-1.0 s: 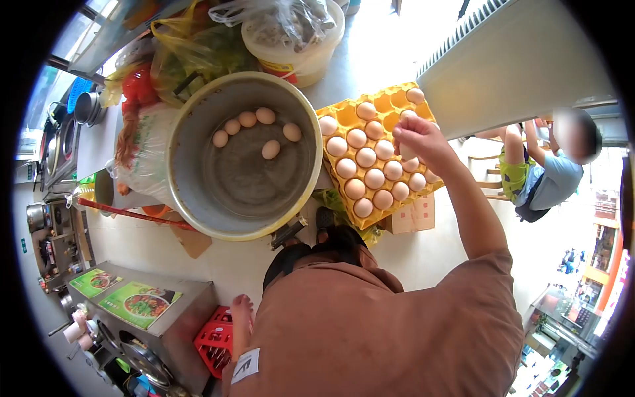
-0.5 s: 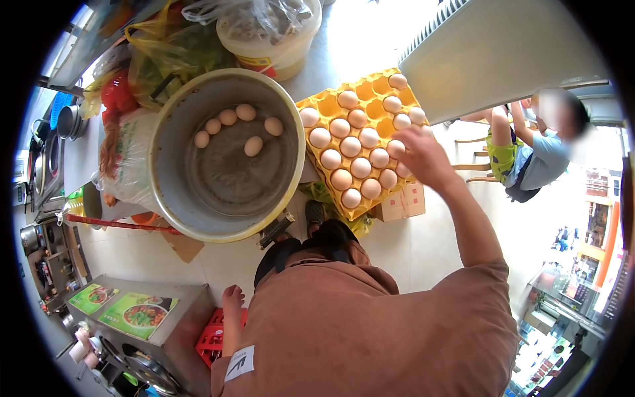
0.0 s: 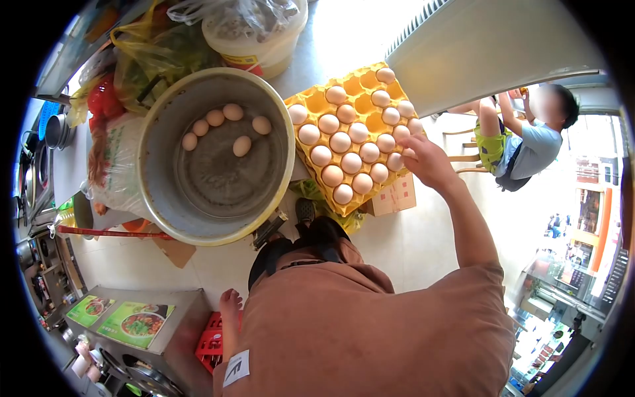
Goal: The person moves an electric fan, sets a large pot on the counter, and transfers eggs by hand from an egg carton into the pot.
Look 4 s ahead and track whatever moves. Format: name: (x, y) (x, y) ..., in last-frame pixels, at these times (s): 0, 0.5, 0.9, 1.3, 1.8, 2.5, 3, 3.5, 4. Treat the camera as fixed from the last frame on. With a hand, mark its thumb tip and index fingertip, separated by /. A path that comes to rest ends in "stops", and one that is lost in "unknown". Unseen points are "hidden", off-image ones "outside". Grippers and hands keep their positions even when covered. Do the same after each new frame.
light brown egg: hidden hidden hidden (387, 147) (301, 137) (218, 135) (196, 176) (201, 167) (207, 156)
light brown egg: (386, 143) (386, 143) (386, 142) (363, 122) (221, 151) (227, 144) stops
left hand: (233, 291)/(234, 288) (229, 286)/(230, 285) (235, 290)/(235, 288) (230, 287)/(231, 286) (239, 306)/(240, 304) (220, 293)/(222, 291) (228, 303)/(231, 302) (232, 306)/(234, 305) (220, 284)/(221, 283)
right hand: (407, 159)/(403, 145) (390, 144)/(392, 140) (394, 148)/(392, 139) (372, 126)/(357, 110) (211, 156)/(214, 149) (200, 133)/(208, 141) (201, 182)/(193, 171) (205, 161)/(202, 159) (363, 154)/(363, 150)

